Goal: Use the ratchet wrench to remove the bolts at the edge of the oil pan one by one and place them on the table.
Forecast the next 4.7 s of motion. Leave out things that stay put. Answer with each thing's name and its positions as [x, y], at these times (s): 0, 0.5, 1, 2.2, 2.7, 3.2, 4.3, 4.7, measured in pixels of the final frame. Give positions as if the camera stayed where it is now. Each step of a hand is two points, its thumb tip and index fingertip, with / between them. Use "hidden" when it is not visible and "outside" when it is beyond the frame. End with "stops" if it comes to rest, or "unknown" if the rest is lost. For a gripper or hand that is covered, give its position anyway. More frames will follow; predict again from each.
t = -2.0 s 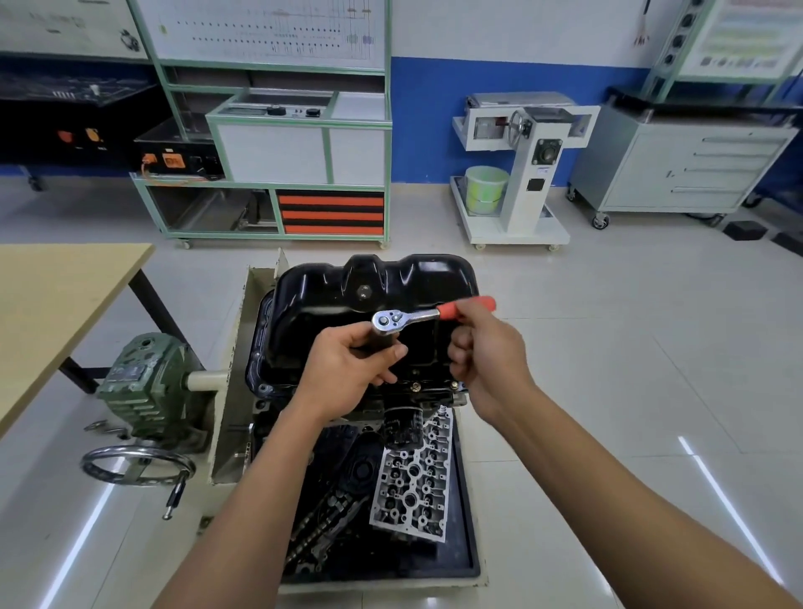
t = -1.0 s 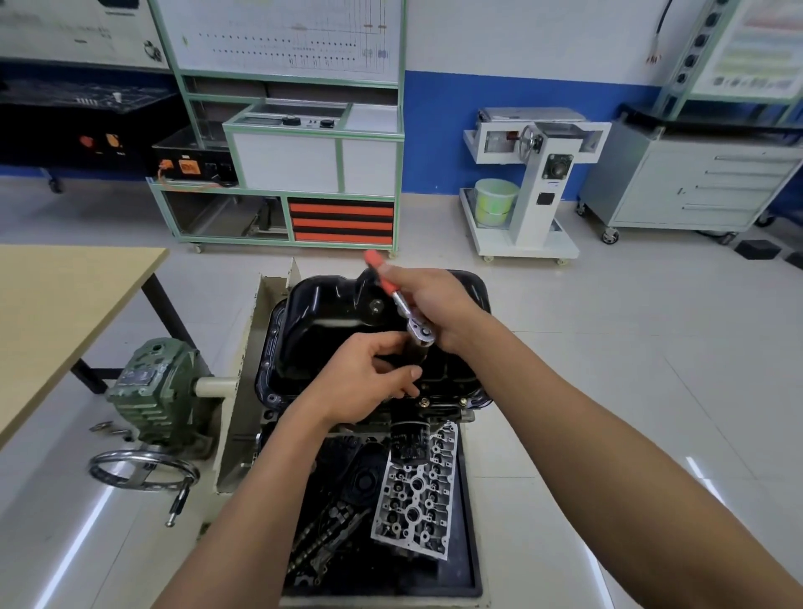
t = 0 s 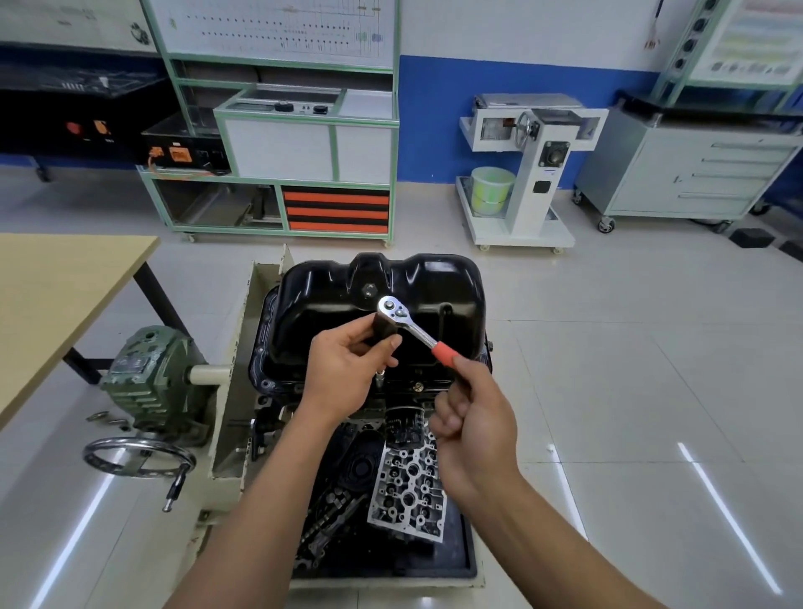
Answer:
red-handled ratchet wrench with socket extension: [415, 330] [405, 305] [392, 312] [404, 301] [370, 296] [403, 296] [376, 321] [400, 306]
left hand: [397, 338]/[399, 313] [407, 356]/[408, 345] [413, 360]/[413, 356] [405, 354]/[410, 334] [402, 343]/[403, 333] [395, 335]/[399, 324] [407, 358]/[412, 343] [394, 340]/[398, 331]
right hand: [447, 361]/[431, 353] [414, 268]/[420, 281] [367, 259]/[372, 284] [402, 262]/[408, 282] [386, 288]/[393, 306] [399, 289]/[402, 301] [337, 309]/[359, 327] [403, 293]/[393, 302]

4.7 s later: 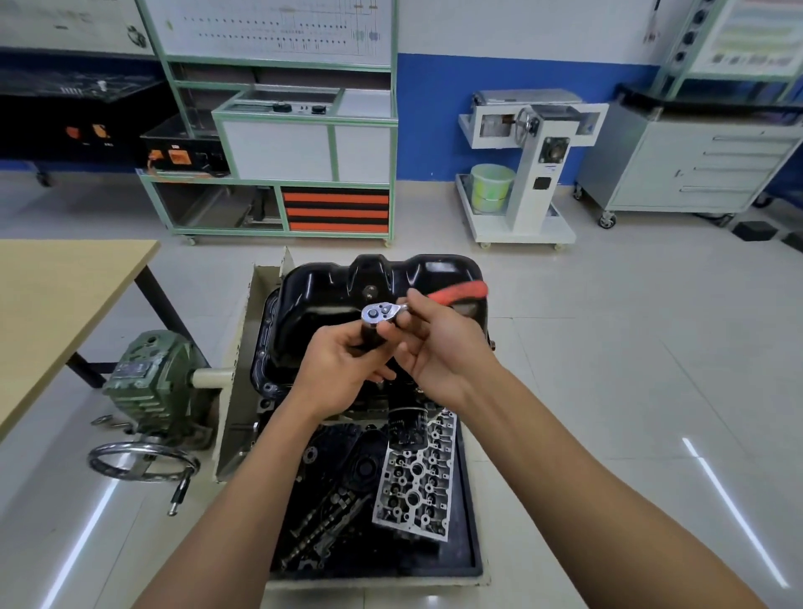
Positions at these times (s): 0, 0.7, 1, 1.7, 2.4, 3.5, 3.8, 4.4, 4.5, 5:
red-handled ratchet wrench with socket extension: [401, 308] [388, 304] [347, 321] [396, 307] [391, 329] [414, 331] [398, 358] [394, 306] [397, 303] [411, 340]
left hand: [396, 342]/[400, 334] [397, 358]/[401, 341] [402, 367]/[399, 360] [387, 357]/[389, 348] [382, 338]/[385, 333] [398, 341]/[401, 337] [410, 348]/[411, 353] [397, 348]/[404, 325] [398, 350]/[403, 324] [413, 350]/[396, 336]
right hand: [404, 295]/[394, 305] [377, 287]/[394, 306] [349, 324]/[366, 323] [387, 297]/[406, 332] [422, 388]/[435, 373] [422, 337]/[452, 349] [379, 376]/[427, 394] [419, 311]/[374, 298] [413, 311]/[381, 298] [399, 353]/[424, 347]

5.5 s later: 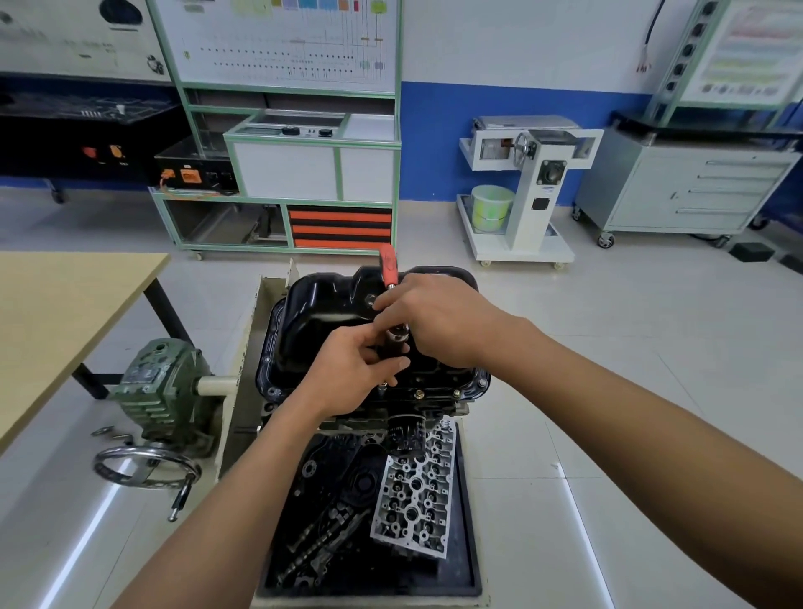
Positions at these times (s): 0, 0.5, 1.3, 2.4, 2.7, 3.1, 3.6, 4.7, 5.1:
red-handled ratchet wrench with socket extension: [397, 321] [399, 357] [399, 330] [447, 307] [278, 283] [9, 319] outside [276, 241] [398, 287]
small oil pan bolt: hidden hidden [384, 392] [345, 375] [200, 353] outside outside hidden hidden
left hand: [402, 360]/[403, 347] [394, 359]/[402, 337] [367, 395]/[368, 387] [350, 381]/[351, 370] [207, 359]/[202, 345] outside outside [292, 286]/[291, 261] [408, 322]/[407, 305]
right hand: [412, 326]/[383, 336] [380, 339]/[423, 341] [413, 331]/[374, 331] [439, 278]/[437, 259] [277, 247]/[263, 225] [7, 283]/[1, 259] outside [245, 240]/[271, 237] [366, 292]/[401, 295]

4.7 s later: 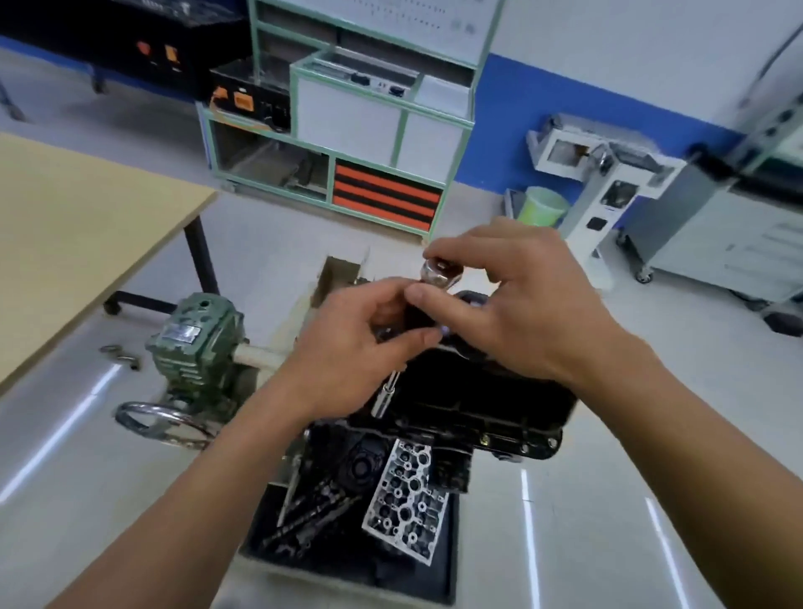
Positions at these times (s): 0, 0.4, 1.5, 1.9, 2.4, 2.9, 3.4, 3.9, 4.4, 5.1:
red-handled ratchet wrench with socket extension: [435, 279] [553, 362] [551, 401] [554, 403] [578, 418] [566, 402] [573, 417] [569, 411] [585, 423] [567, 402]
left hand: [435, 334]/[446, 306] [545, 400]/[553, 382] [555, 424]/[553, 406] [546, 436]/[556, 428] [556, 418]/[560, 415] [556, 436]/[565, 420] [561, 419]/[553, 411] [555, 441]/[566, 422] [573, 432]/[579, 422] [551, 441]/[564, 426]
right hand: [414, 280]/[426, 270] [517, 361]/[564, 379] [573, 413]/[578, 416] [572, 392]/[557, 398] [559, 406]/[609, 421] [583, 399]/[557, 398] [555, 413]/[604, 428] [594, 398]/[586, 417] [567, 435]/[617, 439] [586, 393]/[556, 397]

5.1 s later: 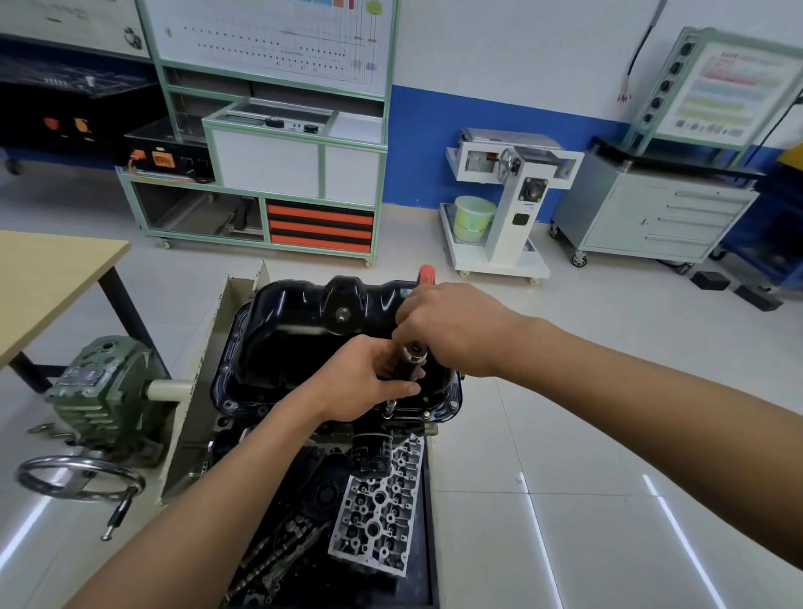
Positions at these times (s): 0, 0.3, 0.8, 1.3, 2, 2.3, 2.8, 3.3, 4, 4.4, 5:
red-handled ratchet wrench with socket extension: [415, 348] [421, 339] [420, 339] [415, 336] [437, 335] [431, 320] [437, 357] [438, 353] [446, 352] [418, 370] [434, 327]
left hand: [414, 388]/[420, 372] [419, 378]/[420, 363] [422, 380]/[423, 364] [413, 375]/[415, 361] [424, 378]/[428, 363] [417, 374]/[422, 355] [424, 365]/[421, 345] [424, 382]/[428, 370] [422, 366]/[431, 341] [419, 368]/[408, 352] [421, 381]/[425, 360]
right hand: [420, 333]/[402, 345] [426, 349]/[441, 338] [432, 342]/[431, 342] [431, 337]/[430, 339] [456, 330]/[440, 334] [449, 315]/[442, 305] [443, 402]/[470, 399] [466, 361]/[462, 358] [464, 379]/[485, 384] [418, 412]/[449, 416] [450, 321]/[442, 323]

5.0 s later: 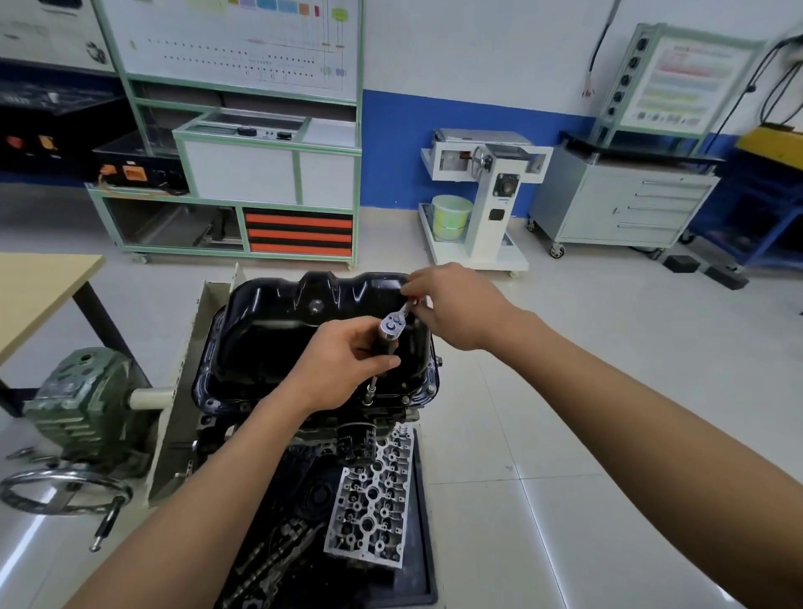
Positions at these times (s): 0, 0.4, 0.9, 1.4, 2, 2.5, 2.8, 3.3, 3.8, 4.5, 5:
red-handled ratchet wrench with socket extension: [403, 311] [388, 351] [398, 332] [402, 326] [397, 353] [397, 332] [400, 348] [405, 343] [405, 331] [386, 350] [390, 331]
left hand: [393, 363]/[396, 343] [381, 358]/[380, 345] [387, 371]/[400, 338] [386, 358]/[385, 330] [395, 370]/[395, 347] [397, 371]/[399, 346] [403, 365]/[379, 349] [403, 373]/[415, 341] [396, 366]/[403, 341] [400, 372]/[398, 345] [391, 366]/[391, 348]
right hand: [417, 304]/[410, 307] [371, 365]/[413, 385] [420, 317]/[398, 320] [406, 330]/[425, 335] [404, 362]/[422, 367] [410, 322]/[390, 328] [389, 362]/[427, 359] [431, 327]/[411, 330] [424, 324]/[407, 326] [398, 358]/[390, 355] [409, 331]/[402, 332]

